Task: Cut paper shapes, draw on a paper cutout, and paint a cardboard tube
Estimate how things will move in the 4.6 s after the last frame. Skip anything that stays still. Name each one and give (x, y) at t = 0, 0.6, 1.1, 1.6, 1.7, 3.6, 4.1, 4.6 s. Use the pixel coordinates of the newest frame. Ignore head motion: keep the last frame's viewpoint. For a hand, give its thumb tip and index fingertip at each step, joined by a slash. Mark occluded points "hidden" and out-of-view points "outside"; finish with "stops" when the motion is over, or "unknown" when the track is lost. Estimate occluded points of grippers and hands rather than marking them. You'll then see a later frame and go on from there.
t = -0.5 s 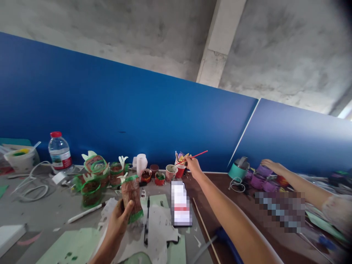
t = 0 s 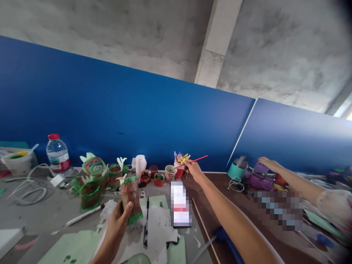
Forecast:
long red paintbrush: (191, 162) (193, 162) (194, 164) (185, 166) (180, 170) (174, 194) (174, 223) (174, 220)
right hand: (182, 161)/(182, 160) (182, 162)/(182, 161) (185, 162)/(184, 161) (190, 162)/(184, 163) (185, 167)/(181, 168) (166, 188)/(160, 189) (158, 212)/(152, 205) (160, 207)/(155, 198)

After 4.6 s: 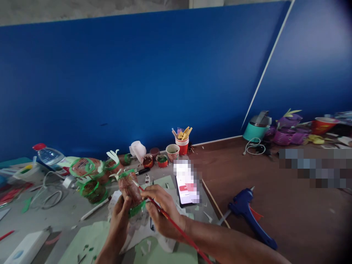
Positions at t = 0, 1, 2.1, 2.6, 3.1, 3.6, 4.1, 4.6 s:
long red paintbrush: (167, 216) (175, 203) (180, 197) (180, 195) stops
right hand: (149, 205)/(140, 197) (150, 192)/(146, 187) (155, 186)/(150, 186) (154, 187)/(149, 188) (155, 186)/(150, 187) (156, 183)/(151, 184) (154, 185)/(150, 185) (154, 186)/(149, 189)

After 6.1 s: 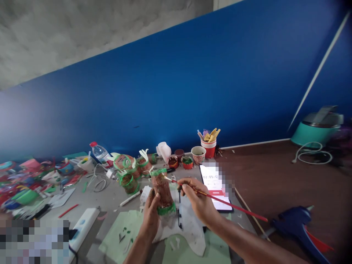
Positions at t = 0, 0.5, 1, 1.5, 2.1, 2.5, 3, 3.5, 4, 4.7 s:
long red paintbrush: (212, 197) (215, 193) (212, 195) (209, 192) (207, 192) (204, 206) (204, 209) (206, 205) (210, 200) (204, 181)
left hand: (159, 193)/(159, 185) (158, 192)/(158, 185) (158, 192)/(159, 185) (158, 193)/(160, 185) (156, 193)/(164, 188) (157, 194)/(163, 188) (155, 193)/(163, 188) (155, 193)/(163, 189) (156, 193)/(164, 190) (158, 193)/(165, 191)
right hand: (184, 184)/(179, 185) (186, 183)/(181, 184) (185, 183)/(180, 183) (183, 182)/(179, 182) (182, 183)/(178, 182) (181, 190)/(174, 188) (182, 194)/(174, 192) (182, 190)/(176, 189) (183, 187)/(177, 185) (186, 176)/(183, 177)

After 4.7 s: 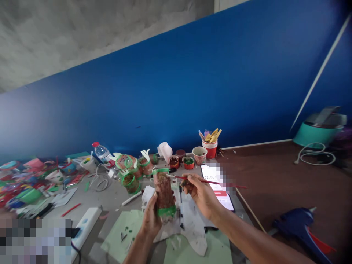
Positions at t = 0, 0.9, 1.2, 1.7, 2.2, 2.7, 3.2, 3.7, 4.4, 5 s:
long red paintbrush: (205, 181) (205, 182) (202, 183) (206, 179) (211, 178) (205, 181) (209, 177) (204, 179) (211, 176) (208, 174)
left hand: (160, 192)/(167, 191) (160, 192)/(166, 191) (159, 192)/(166, 191) (159, 192)/(167, 193) (157, 191)/(167, 192) (156, 192)/(167, 191) (155, 192)/(166, 191) (156, 192)/(168, 192) (159, 191)/(163, 188) (159, 192)/(161, 186)
right hand: (188, 176)/(185, 177) (185, 178)/(183, 179) (184, 181)/(181, 183) (186, 178)/(184, 178) (188, 177)/(186, 177) (186, 178)/(184, 179) (188, 177)/(185, 177) (187, 177)/(185, 177) (192, 171)/(190, 168) (192, 171)/(191, 171)

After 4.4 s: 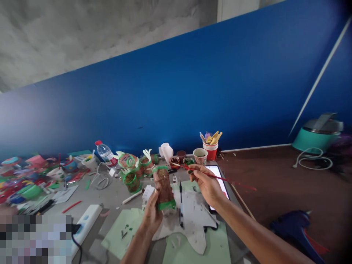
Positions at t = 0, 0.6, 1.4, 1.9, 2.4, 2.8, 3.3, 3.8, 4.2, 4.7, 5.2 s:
long red paintbrush: (211, 176) (209, 174) (207, 173) (211, 183) (207, 183) (205, 178) (206, 180) (207, 176) stops
right hand: (193, 171)/(191, 168) (194, 170)/(192, 170) (194, 170)/(194, 170) (189, 180)/(184, 180) (187, 181)/(183, 179) (189, 176)/(188, 175) (187, 177)/(185, 175) (189, 176)/(187, 175) stops

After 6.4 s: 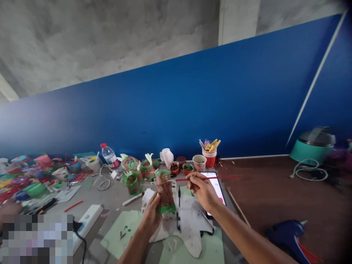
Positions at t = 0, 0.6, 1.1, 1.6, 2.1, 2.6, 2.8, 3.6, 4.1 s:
long red paintbrush: (203, 178) (203, 183) (204, 183) (204, 183) (206, 182) (209, 174) (210, 174) (211, 178) (211, 178)
left hand: (161, 194)/(164, 190) (161, 194)/(165, 192) (159, 193)/(166, 193) (159, 194)/(166, 194) (160, 195)/(165, 196) (160, 195)/(167, 195) stops

